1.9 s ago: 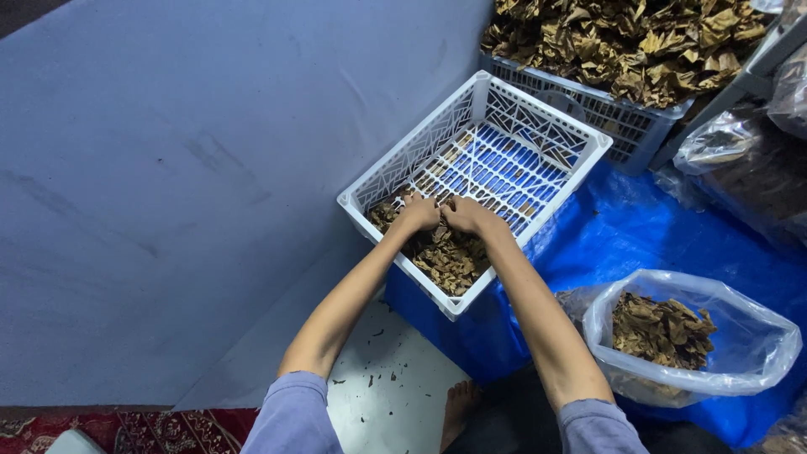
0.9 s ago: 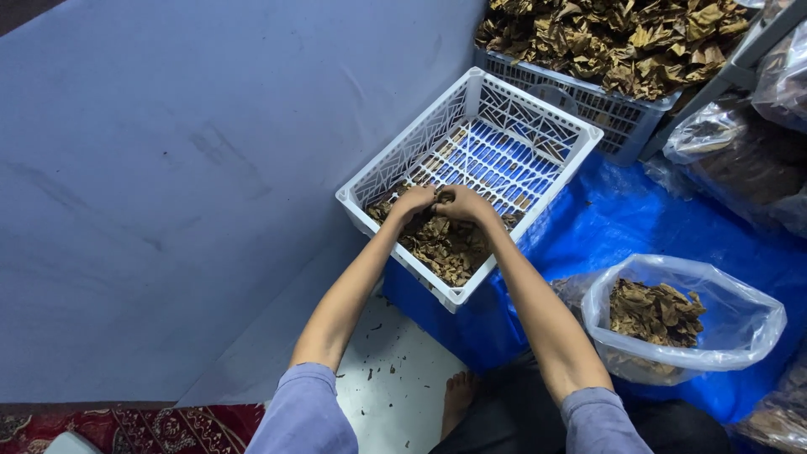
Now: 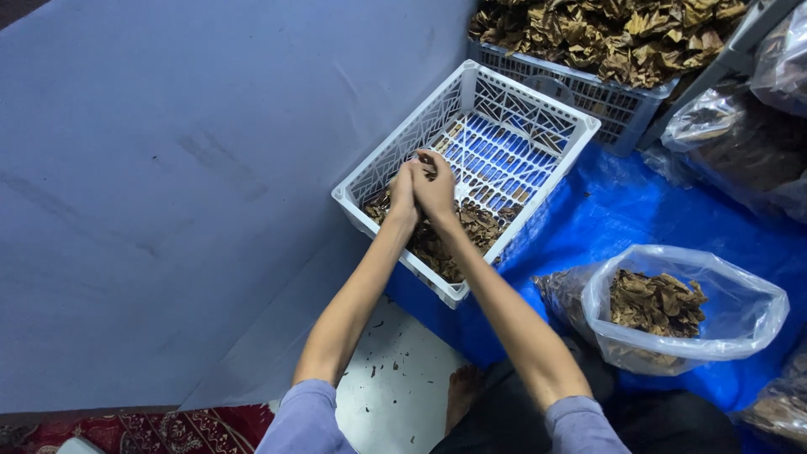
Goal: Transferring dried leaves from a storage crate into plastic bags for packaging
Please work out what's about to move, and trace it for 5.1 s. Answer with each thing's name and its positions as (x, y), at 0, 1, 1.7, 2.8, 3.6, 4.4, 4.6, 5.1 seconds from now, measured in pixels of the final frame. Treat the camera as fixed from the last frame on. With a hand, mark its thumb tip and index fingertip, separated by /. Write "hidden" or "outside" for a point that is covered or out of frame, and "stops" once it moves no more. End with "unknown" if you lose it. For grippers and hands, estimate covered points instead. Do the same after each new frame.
handful of dried leaves: (426, 169) (419, 197) (436, 197) (472, 215) (670, 299) hidden hidden hidden
left hand: (417, 159)/(422, 164) (395, 175)/(408, 176) (420, 171)/(436, 180) (444, 181)/(462, 186) (701, 258)/(670, 271) (739, 294)/(716, 276) (730, 296)/(719, 267) (617, 285)/(628, 263)
right hand: (400, 174)/(409, 160) (411, 179)/(406, 183) (429, 185)/(428, 186) (517, 188)/(507, 188) (717, 274)/(697, 266) (671, 323)/(679, 288) (652, 337)/(669, 295) (628, 325)/(624, 320)

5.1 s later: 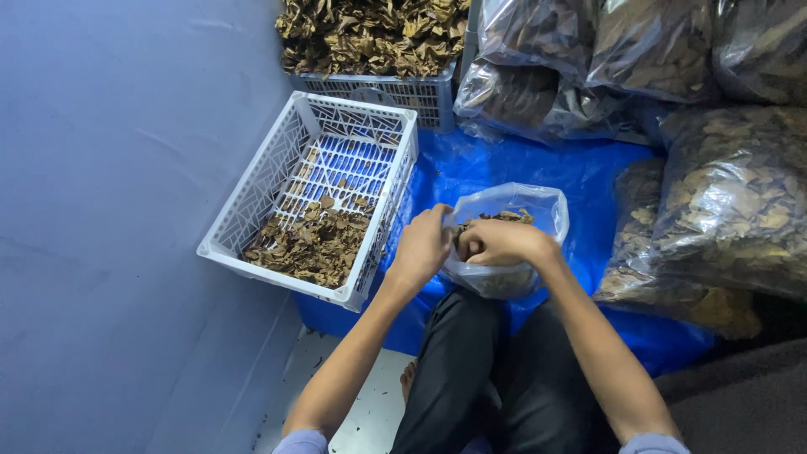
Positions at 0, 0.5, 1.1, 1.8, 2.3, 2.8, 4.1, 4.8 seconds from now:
open clear plastic bag of leaves: (504, 242) (502, 241) (505, 239) (506, 241) (481, 236) stops
left hand: (447, 230)/(450, 210) (446, 226)/(453, 206) (452, 227)/(458, 208) (456, 229)/(466, 222) (409, 210)/(416, 195) (322, 212)/(327, 194) (313, 206)/(314, 209) (310, 210)/(313, 211)
right hand: (470, 259)/(470, 256) (479, 248)/(472, 253) (465, 250)/(474, 233) (486, 247)/(493, 255) (486, 228)/(478, 206) (338, 200)/(334, 188) (363, 201)/(362, 195) (338, 218)/(354, 211)

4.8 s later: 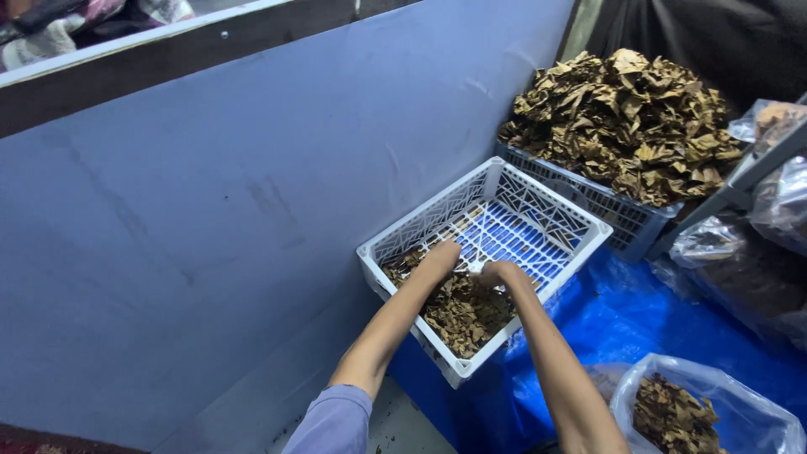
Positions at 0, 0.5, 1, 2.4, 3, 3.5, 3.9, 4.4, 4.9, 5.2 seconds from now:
handful of dried leaves: hidden hidden hidden (451, 287) (447, 284) (448, 285) (451, 280) (457, 267) (474, 255) (490, 249)
left hand: (452, 259)/(453, 261) (454, 259)/(452, 261) (450, 257)/(454, 255) (447, 268)/(443, 258) (439, 266)/(427, 259) (442, 270)/(429, 262) (444, 271)/(434, 259) (456, 252)/(447, 266) (437, 235)/(446, 237) (428, 238)/(446, 237)
right hand: (475, 280)/(489, 280) (456, 316)/(469, 296) (452, 310)/(461, 290) (450, 316)/(457, 294) (449, 301)/(458, 285) (445, 307)/(451, 280) (452, 296)/(450, 276) (447, 268)/(448, 258) (470, 242)/(471, 233) (492, 234)/(490, 225)

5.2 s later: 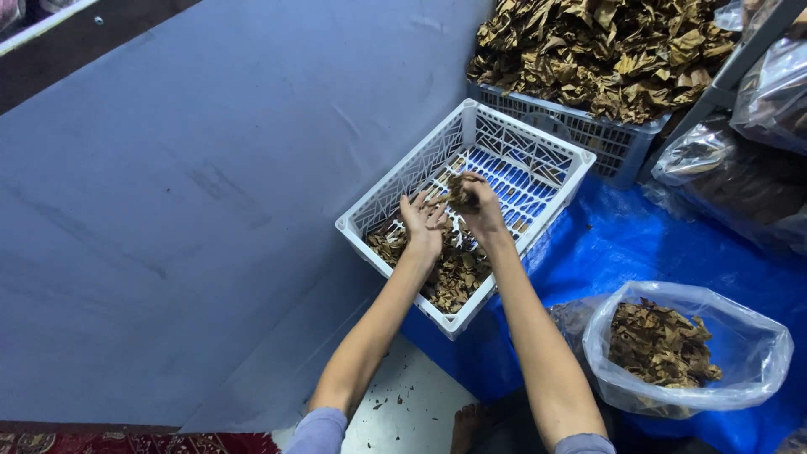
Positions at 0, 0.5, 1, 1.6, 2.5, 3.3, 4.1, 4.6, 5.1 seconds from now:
handful of dried leaves: (462, 195) (474, 199) (689, 302) (711, 329) hidden hidden hidden hidden hidden
open clear plastic bag of leaves: (672, 349) (672, 349) (672, 349) (672, 349) (671, 345) (707, 355) (676, 348) (655, 336) (655, 336)
left hand: (402, 194)/(423, 191) (439, 181)/(460, 168) (653, 253)/(672, 255) (697, 280)/(715, 272) (652, 361)/(670, 349) (635, 317)/(618, 269) (588, 312)/(595, 309) (414, 246)/(420, 234) (418, 242)/(406, 234)
right hand: (460, 180)/(459, 170) (469, 200)/(474, 174) (692, 287)/(721, 273) (801, 323)/(773, 312) (747, 365)/(769, 359) (781, 372)/(790, 353) (628, 339)/(630, 339) (464, 268)/(463, 253) (425, 237)/(431, 220)

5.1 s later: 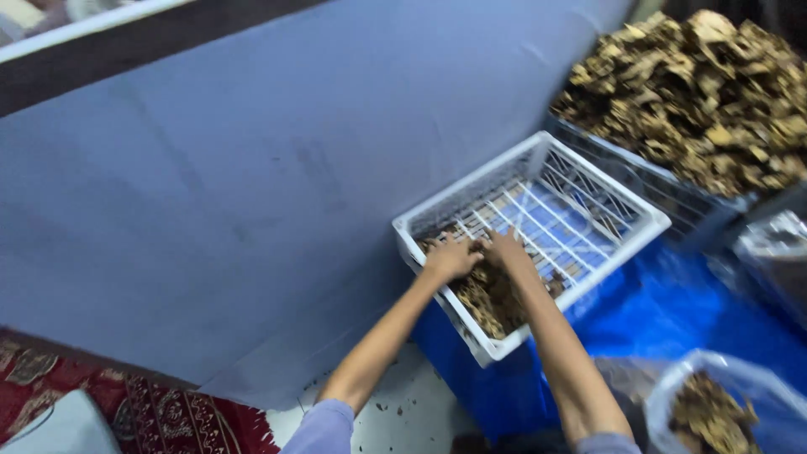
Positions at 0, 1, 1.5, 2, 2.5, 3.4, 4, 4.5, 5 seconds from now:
handful of dried leaves: (482, 262) (477, 255) (488, 245) (503, 231) (506, 230) (518, 223) (522, 224) (539, 232) (742, 350)
left hand: (482, 256)/(468, 245) (477, 248)/(462, 240) (481, 232)/(492, 227) (485, 206)/(501, 203) (488, 202)/(504, 205) (515, 193)/(526, 196) (513, 191)/(522, 202) (539, 208)/(543, 217) (748, 319)/(762, 324)
right hand: (481, 252)/(489, 237) (472, 250)/(477, 242) (494, 229)/(498, 224) (521, 220)/(520, 213) (530, 217)/(526, 210) (532, 209)/(531, 200) (541, 204)/(541, 193) (551, 217)/(552, 205) (704, 338)/(708, 321)

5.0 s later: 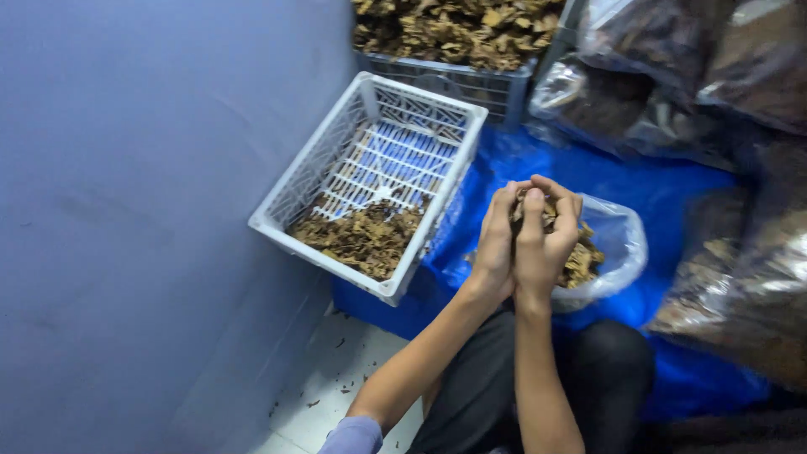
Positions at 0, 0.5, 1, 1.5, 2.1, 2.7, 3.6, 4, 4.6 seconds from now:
handful of dried leaves: (531, 213) (566, 235) hidden hidden hidden hidden hidden hidden hidden
open clear plastic bag of leaves: (584, 255) (584, 255) (584, 255) (561, 263) (569, 263) (578, 263) (561, 267) (567, 258) (566, 268)
left hand: (515, 188)/(532, 186) (574, 222)/(574, 201) (568, 244)/(575, 214) (520, 260)/(503, 240) (524, 252)/(525, 233) (528, 248)/(544, 237) (520, 249)/(516, 248) (523, 253)/(530, 242) (527, 253)/(552, 230)
right hand: (510, 217)/(509, 201) (579, 232)/(574, 205) (573, 255)/(562, 252) (532, 283)/(536, 280) (546, 270)/(550, 260) (540, 280)/(539, 262) (562, 303)/(545, 255) (563, 298)/(555, 252) (544, 276)/(546, 251)

